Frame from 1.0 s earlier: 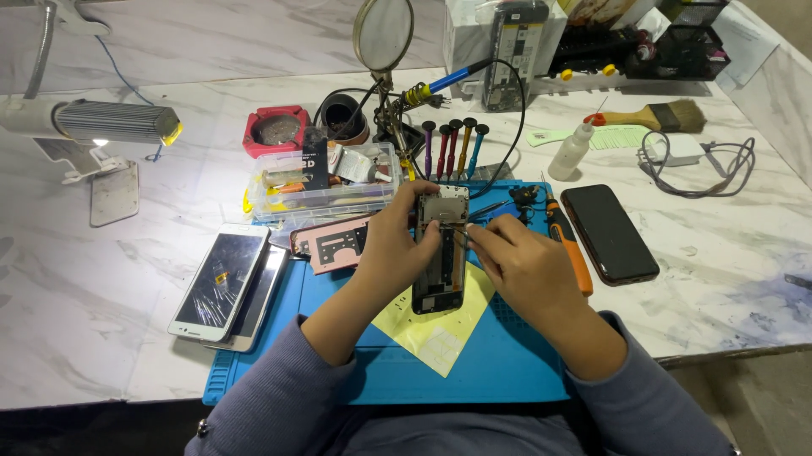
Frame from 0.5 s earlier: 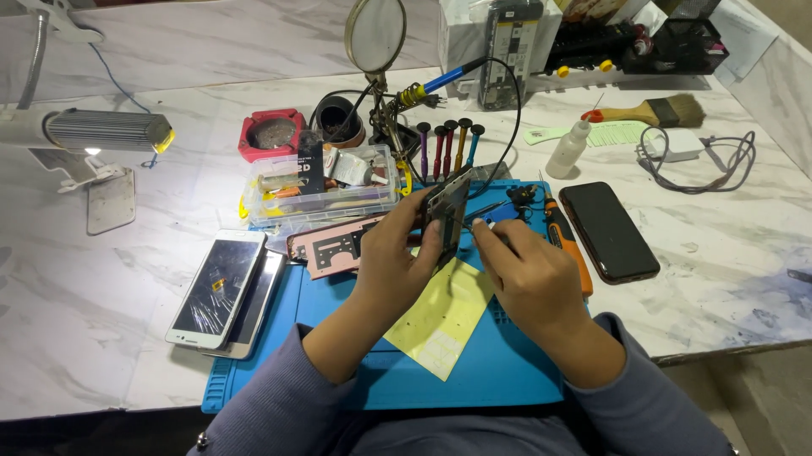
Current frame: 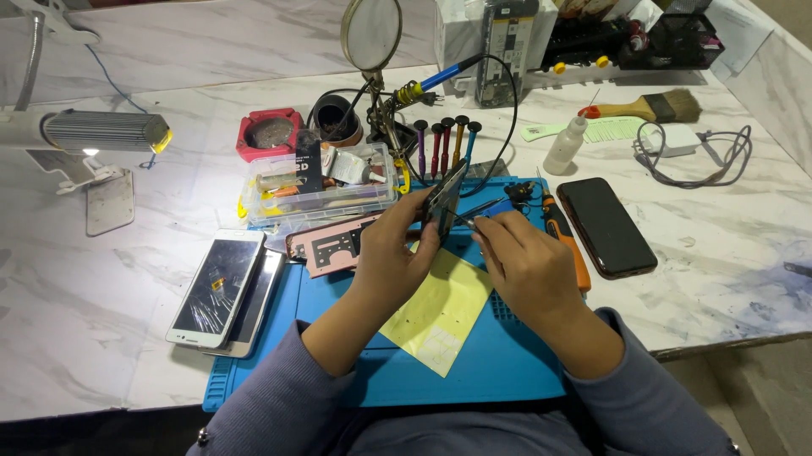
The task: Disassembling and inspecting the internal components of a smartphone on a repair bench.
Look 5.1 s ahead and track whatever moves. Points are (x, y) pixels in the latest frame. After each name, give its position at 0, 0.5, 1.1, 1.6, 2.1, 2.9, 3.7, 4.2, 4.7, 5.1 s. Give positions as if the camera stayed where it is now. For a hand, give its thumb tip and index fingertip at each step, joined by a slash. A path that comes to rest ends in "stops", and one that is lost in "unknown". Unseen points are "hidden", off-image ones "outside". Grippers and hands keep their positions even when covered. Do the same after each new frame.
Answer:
opened smartphone chassis: (445, 206) (447, 203) (447, 204) (448, 201) (447, 203) (449, 203) (449, 203) (448, 208) (373, 202) (363, 204)
thin metal tweezers: (469, 223) (472, 224) (469, 218) (471, 220) (471, 221) (475, 226) (473, 228) (472, 235) (457, 262) (437, 281)
left hand: (436, 225)/(437, 192) (437, 228)/(441, 191) (436, 225)/(441, 189) (436, 226)/(439, 189) (438, 225)/(441, 187) (439, 225)/(444, 187) (439, 227)/(449, 190) (431, 225)/(436, 196) (343, 170)/(340, 153) (334, 174)/(331, 158)
right hand: (476, 232)/(476, 228) (475, 229)/(479, 227) (488, 222)/(479, 221) (478, 221)/(474, 222) (476, 228)/(478, 224) (474, 233)/(479, 229) (473, 234)/(477, 230) (470, 241)/(480, 240) (461, 268)/(448, 254) (468, 284)/(442, 285)

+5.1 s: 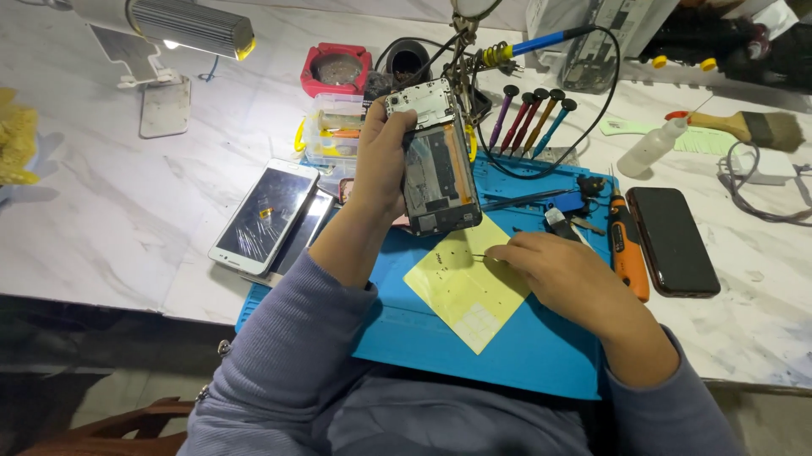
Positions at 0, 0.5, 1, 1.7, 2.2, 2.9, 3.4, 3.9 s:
opened smartphone chassis: (434, 160) (442, 163) (455, 187) (489, 227) (485, 224) (484, 227) (483, 223) (495, 209)
thin metal tweezers: (490, 256) (491, 281) (497, 284) (552, 202) (546, 206) stops
left hand: (412, 120)/(412, 102) (422, 118)/(421, 107) (454, 147)/(460, 126) (500, 185)/(509, 137) (499, 179)/(508, 130) (497, 177)/(506, 128) (497, 178)/(509, 127) (496, 183)/(506, 133)
right hand: (521, 265)/(494, 261) (519, 273)/(493, 276) (521, 279)/(500, 283) (566, 212)/(549, 199) (561, 214)/(547, 203) (555, 216)/(543, 206) stops

